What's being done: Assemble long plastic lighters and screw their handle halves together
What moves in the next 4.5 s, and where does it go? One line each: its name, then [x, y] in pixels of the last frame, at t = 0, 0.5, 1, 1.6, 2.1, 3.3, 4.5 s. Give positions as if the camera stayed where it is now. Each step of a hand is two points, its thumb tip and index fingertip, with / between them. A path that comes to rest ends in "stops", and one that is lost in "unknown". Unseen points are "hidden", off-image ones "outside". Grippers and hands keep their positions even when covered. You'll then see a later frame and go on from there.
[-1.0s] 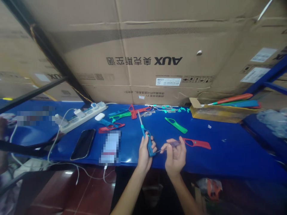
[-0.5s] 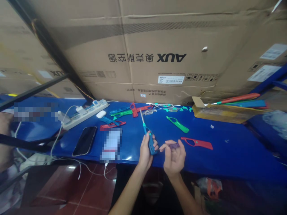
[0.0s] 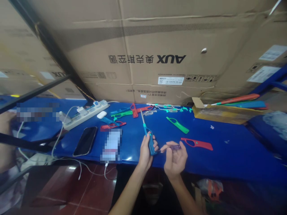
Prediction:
small purple screwdriver: [172, 148] [173, 148] [172, 149] [167, 151] [162, 150] [168, 149] [168, 148]
right hand: [169, 150]/[180, 142] [170, 150]/[181, 143] [168, 150]/[180, 144] [164, 151]/[162, 142] [164, 151]/[156, 143] [166, 147]/[163, 140] [169, 149]/[163, 137]

